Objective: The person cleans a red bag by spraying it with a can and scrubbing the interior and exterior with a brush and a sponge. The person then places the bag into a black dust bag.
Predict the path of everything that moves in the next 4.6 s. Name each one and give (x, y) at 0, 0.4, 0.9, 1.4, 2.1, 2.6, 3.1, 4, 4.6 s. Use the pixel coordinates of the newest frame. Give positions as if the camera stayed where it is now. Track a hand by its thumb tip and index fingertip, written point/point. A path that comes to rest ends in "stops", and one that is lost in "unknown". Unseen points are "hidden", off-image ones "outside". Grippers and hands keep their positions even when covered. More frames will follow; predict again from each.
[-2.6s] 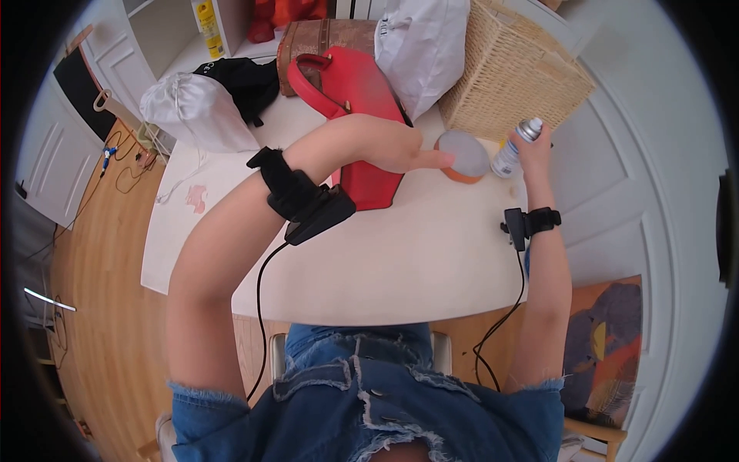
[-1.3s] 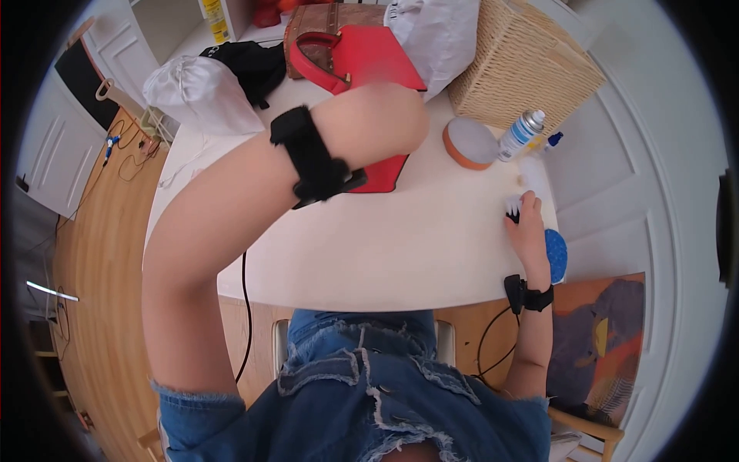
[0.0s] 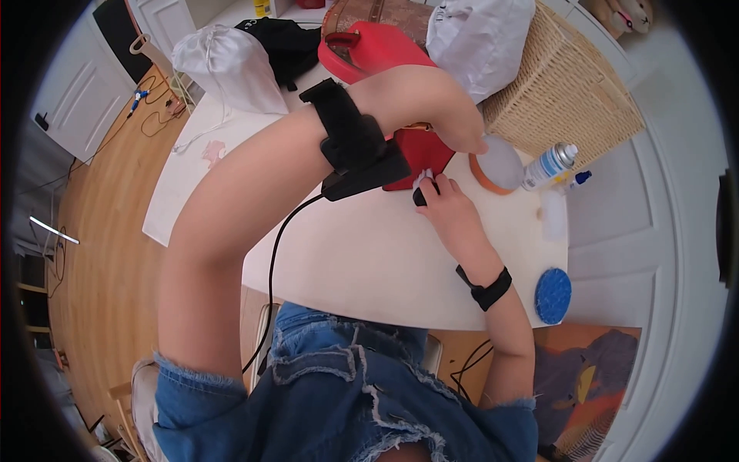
red leather handbag: (390, 98) (392, 97) (392, 95) (417, 84) (432, 105) (440, 92) (432, 89) (426, 107) (425, 100)
small black brush with white bristles: (424, 188) (421, 158) (410, 149) (426, 171) (431, 173) (405, 146) (425, 144) (414, 169) (402, 167)
left hand: (471, 144)/(444, 133) (469, 146)/(448, 134) (467, 148)/(454, 135) (435, 120)/(434, 113) (428, 107)/(425, 103) (431, 113)/(440, 104) (438, 114)/(437, 102) (429, 123)/(433, 116) (433, 121)/(435, 108)
right hand: (423, 206)/(427, 181) (417, 183)/(428, 154) (410, 171)/(423, 137) (420, 186)/(434, 157) (425, 194)/(440, 165) (403, 171)/(419, 144) (424, 162)/(440, 132) (416, 191)/(422, 163) (401, 191)/(412, 154)

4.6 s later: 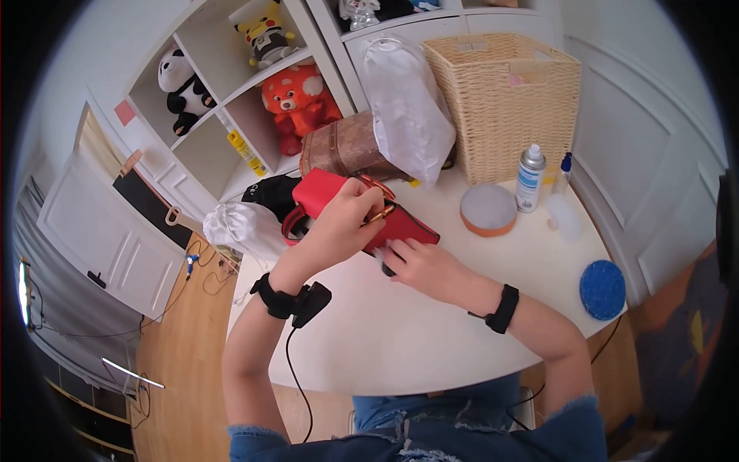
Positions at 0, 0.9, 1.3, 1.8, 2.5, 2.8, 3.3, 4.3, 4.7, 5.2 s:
red leather handbag: (364, 211) (347, 209) (342, 205) (336, 202) (331, 210) (334, 207) (331, 207) (337, 208) (343, 206) (335, 211)
small black brush with white bristles: (386, 263) (396, 277) (367, 254) (349, 250) (387, 259) (386, 253) (398, 236) (416, 226) (425, 241) (518, 247)
left hand: (379, 222)/(373, 213) (384, 217)/(380, 208) (386, 214)/(383, 205) (383, 215)/(380, 205) (380, 214)/(376, 207) (383, 214)/(379, 204) (381, 213)/(379, 204) (391, 211)/(384, 203) (394, 209)/(387, 201) (355, 223)/(355, 210)
right hand: (396, 281)/(387, 251) (418, 292)/(406, 266) (403, 276)/(390, 244) (395, 269)/(382, 238) (424, 273)/(417, 250) (424, 268)/(418, 248) (430, 254)/(430, 236) (442, 238)/(439, 219) (449, 260)/(447, 236) (529, 261)/(530, 241)

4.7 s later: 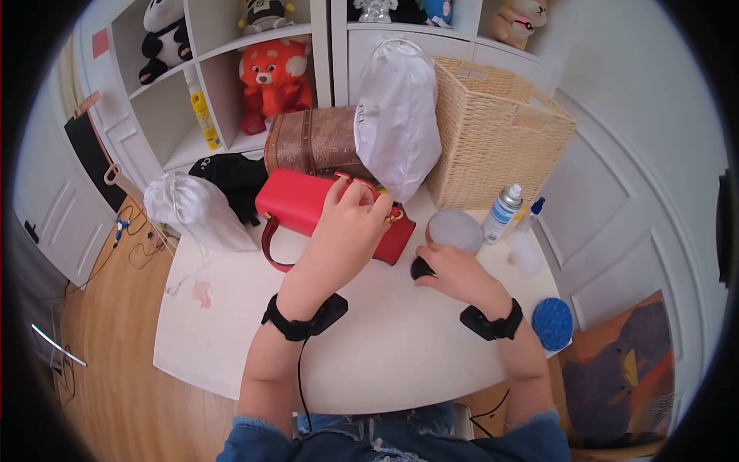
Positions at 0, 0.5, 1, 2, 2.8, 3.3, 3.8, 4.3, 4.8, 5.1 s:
red leather handbag: (329, 210) (324, 215) (325, 216) (314, 205) (315, 207) (313, 206) (308, 206) (301, 210) stops
small black brush with white bristles: (421, 267) (493, 280) hidden hidden (446, 288) stops
round orange and grey sponge: (455, 233) (455, 233) (453, 236) (374, 268) (372, 274) (387, 283) (369, 282) (354, 306) (356, 302) (363, 301)
left hand: (386, 225)/(382, 215) (346, 233)/(349, 220) (357, 238)/(346, 226) (360, 227)/(354, 218) (361, 225)/(355, 216) (362, 226)/(352, 215) (357, 228)/(341, 222) stops
right hand: (421, 283)/(422, 258) (491, 291)/(496, 273) (461, 244)/(476, 239) (401, 271)/(409, 256) (396, 271)/(407, 263) (407, 275)/(416, 268) (400, 283)/(398, 269) (393, 305)/(382, 298) (392, 294)/(383, 288) (400, 295)/(393, 291)

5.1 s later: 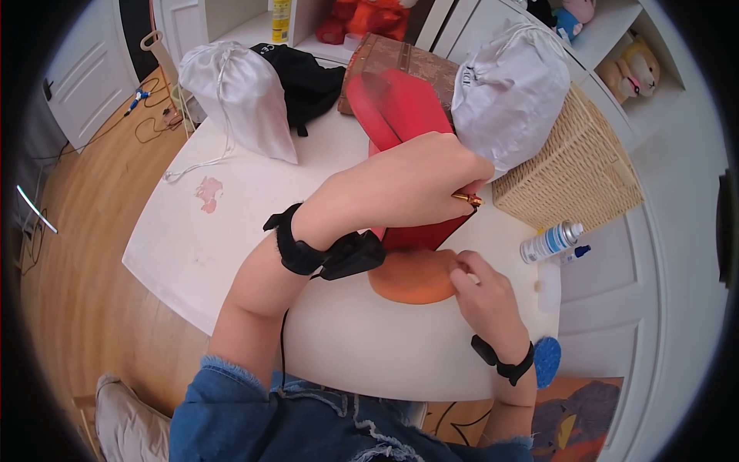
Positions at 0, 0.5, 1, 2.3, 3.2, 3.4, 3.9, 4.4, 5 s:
round orange and grey sponge: (415, 276) (408, 282) (426, 275) (414, 282) (416, 280) (431, 276) (433, 271) (430, 267) (418, 269)
right hand: (458, 287)/(456, 281) (454, 291)/(449, 286) (472, 284)/(470, 276) (458, 294)/(455, 285) (456, 302)/(453, 293) (473, 286)/(475, 281) (470, 301)/(466, 297) (474, 287)/(470, 291) (462, 291)/(460, 289)

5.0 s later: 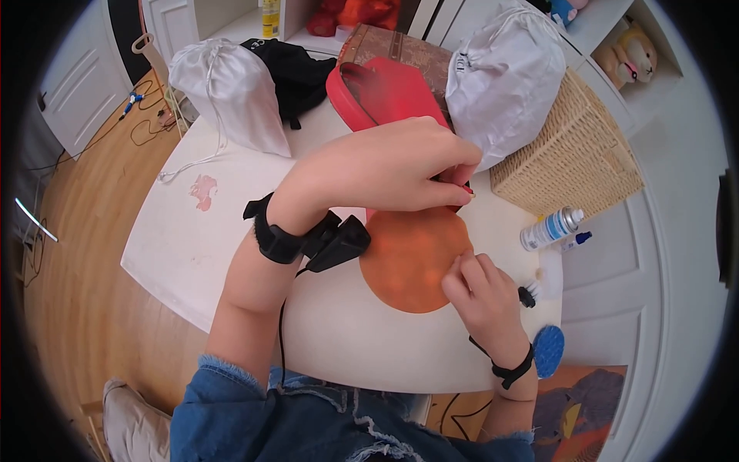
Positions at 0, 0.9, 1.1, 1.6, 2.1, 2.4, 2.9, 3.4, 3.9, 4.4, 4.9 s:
red leather handbag: (398, 127) (407, 141) (416, 138) (417, 153) (419, 156) (411, 154) (440, 164) (460, 177) (438, 175) (391, 175) (390, 211)
round orange and grey sponge: (416, 259) (499, 235) (491, 243) stops
left hand: (461, 197)/(444, 178) (467, 206)/(457, 182) (464, 207)/(465, 181) (449, 225)/(448, 203) (444, 199)/(460, 149) (425, 192)/(441, 154) (432, 199)/(454, 184) (421, 205)/(391, 106) (361, 130)/(366, 105) (293, 152)/(299, 154) (297, 202)/(301, 170)
right hand: (461, 281)/(458, 278) (522, 254)/(524, 242) (524, 244)/(537, 229) (441, 226)/(449, 230) (426, 237)/(434, 235) (414, 244)/(418, 236) (412, 254)/(416, 251) (420, 263)/(426, 257) (426, 252)/(431, 244) (396, 281)/(393, 256) (368, 275)/(370, 254)

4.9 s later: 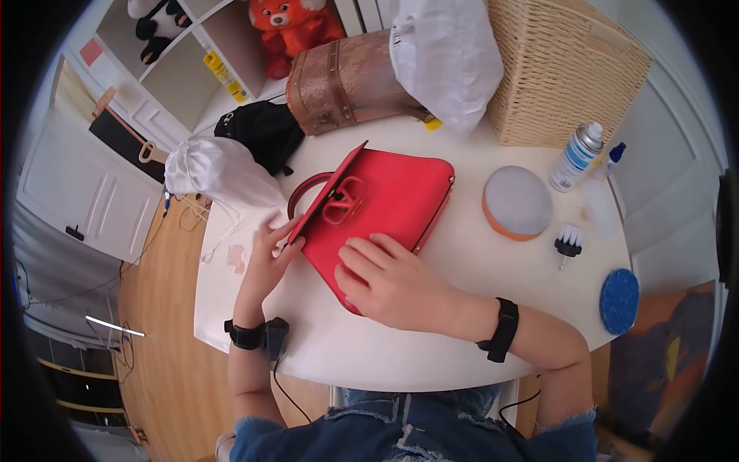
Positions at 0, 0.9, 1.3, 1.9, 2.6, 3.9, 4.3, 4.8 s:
red leather handbag: (375, 219) (366, 225) (367, 225) (375, 224) (378, 223) (376, 233) (372, 216) (351, 205)
left hand: (298, 242)/(293, 214) (300, 240)/(324, 212) (321, 261)/(327, 228) (369, 220)/(338, 194) (365, 211)/(347, 171) (342, 285)/(339, 221) (316, 242)/(329, 210) (287, 227)/(302, 210)
right hand: (356, 292)/(351, 273) (353, 292)/(368, 283) (361, 289)/(359, 273) (359, 288)/(358, 273) (361, 282)/(362, 268) (393, 217)/(399, 197) (529, 125)/(556, 90) (568, 142)/(598, 121)

